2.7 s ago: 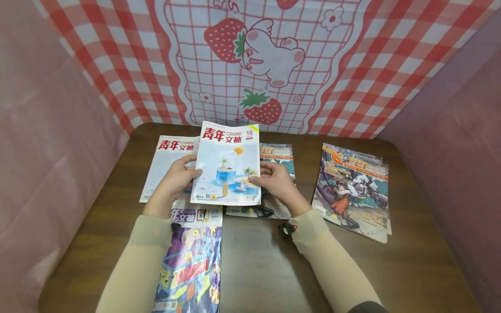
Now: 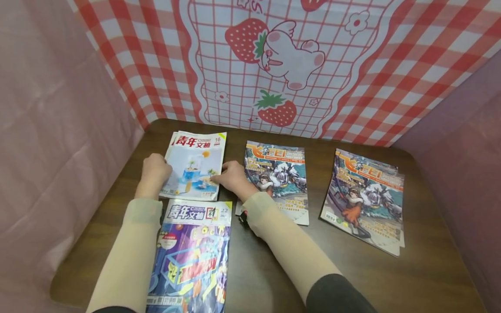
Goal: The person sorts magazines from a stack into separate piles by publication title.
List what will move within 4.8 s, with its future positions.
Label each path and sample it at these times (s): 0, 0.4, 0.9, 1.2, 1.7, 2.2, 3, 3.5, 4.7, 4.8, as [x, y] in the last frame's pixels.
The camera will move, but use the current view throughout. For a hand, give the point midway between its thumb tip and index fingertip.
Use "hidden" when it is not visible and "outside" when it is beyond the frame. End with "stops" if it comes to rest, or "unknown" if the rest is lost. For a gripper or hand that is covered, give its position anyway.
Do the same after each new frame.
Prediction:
left hand: [172, 167] [175, 165] [202, 157] [216, 156] [234, 157] [237, 159] [241, 167] [245, 170] [252, 172] [252, 172]
right hand: [220, 175] [226, 171] [240, 164] [253, 162] [278, 162] [307, 163] [318, 175] [318, 177] [311, 177] [311, 177]

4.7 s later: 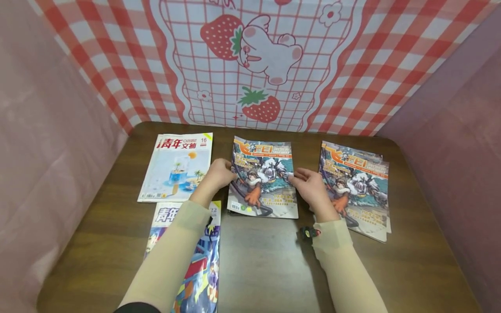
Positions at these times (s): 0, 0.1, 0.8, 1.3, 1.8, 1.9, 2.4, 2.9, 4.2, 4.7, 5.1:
orange-titled illustrated magazine: [263, 177] [263, 176] [262, 173] [263, 168] [270, 163] [272, 163] [283, 169] [295, 173] [326, 181] [339, 185] [349, 187]
left hand: [239, 170] [239, 170] [240, 165] [242, 159] [244, 157] [245, 158] [255, 162] [267, 163] [298, 167] [311, 169] [320, 174]
right hand: [298, 172] [298, 172] [296, 172] [296, 172] [304, 172] [305, 173] [316, 175] [329, 180] [359, 189] [370, 193] [379, 198]

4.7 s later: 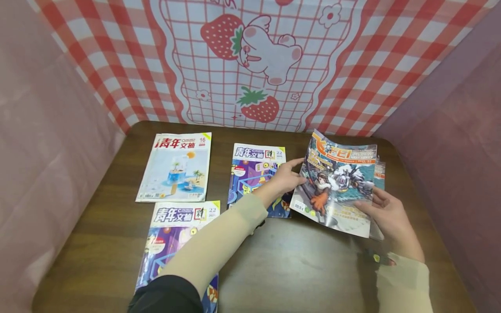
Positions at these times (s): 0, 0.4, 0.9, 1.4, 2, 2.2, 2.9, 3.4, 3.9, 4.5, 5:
orange-titled illustrated magazine: [337, 184] [347, 187] [351, 188] [355, 191] [353, 191] [352, 192] [349, 194] stops
left hand: [310, 169] [319, 173] [318, 176] [320, 177] [320, 178] [319, 182] [311, 174] [294, 160] [266, 153] [236, 155] [230, 158]
right hand: [368, 192] [376, 197] [380, 199] [384, 201] [383, 201] [383, 201] [387, 202] [383, 191] [359, 177] [317, 169] [298, 174]

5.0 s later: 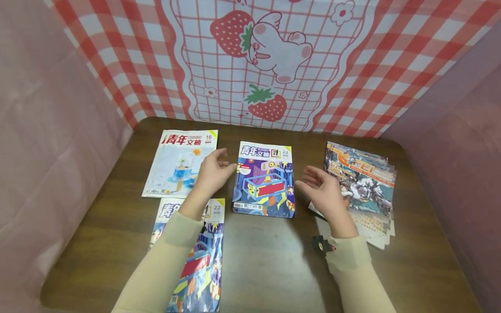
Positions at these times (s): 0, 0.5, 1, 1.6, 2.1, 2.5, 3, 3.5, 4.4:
left hand: [236, 156] [240, 154] [243, 149] [244, 151] [246, 157] [246, 158] [247, 159] [250, 153] [246, 152]
right hand: [305, 174] [301, 178] [297, 185] [294, 192] [293, 196] [292, 195] [291, 196] [292, 193] [296, 191]

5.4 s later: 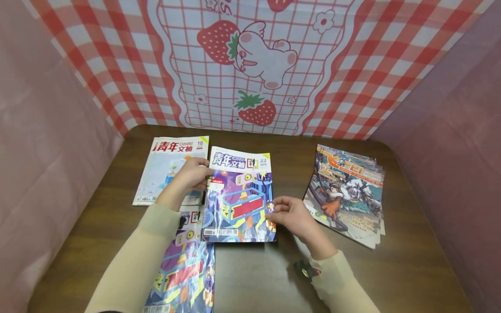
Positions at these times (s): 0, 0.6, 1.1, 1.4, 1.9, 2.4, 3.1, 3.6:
purple cartoon-cover magazine: [240, 193] [226, 213] [218, 230] [210, 244] [204, 252] stops
left hand: [219, 170] [205, 187] [199, 200] [192, 211] [184, 221] [180, 224] [182, 201] [205, 174]
right hand: [273, 209] [262, 231] [254, 246] [248, 259] [242, 268] [242, 272] [255, 242] [280, 199]

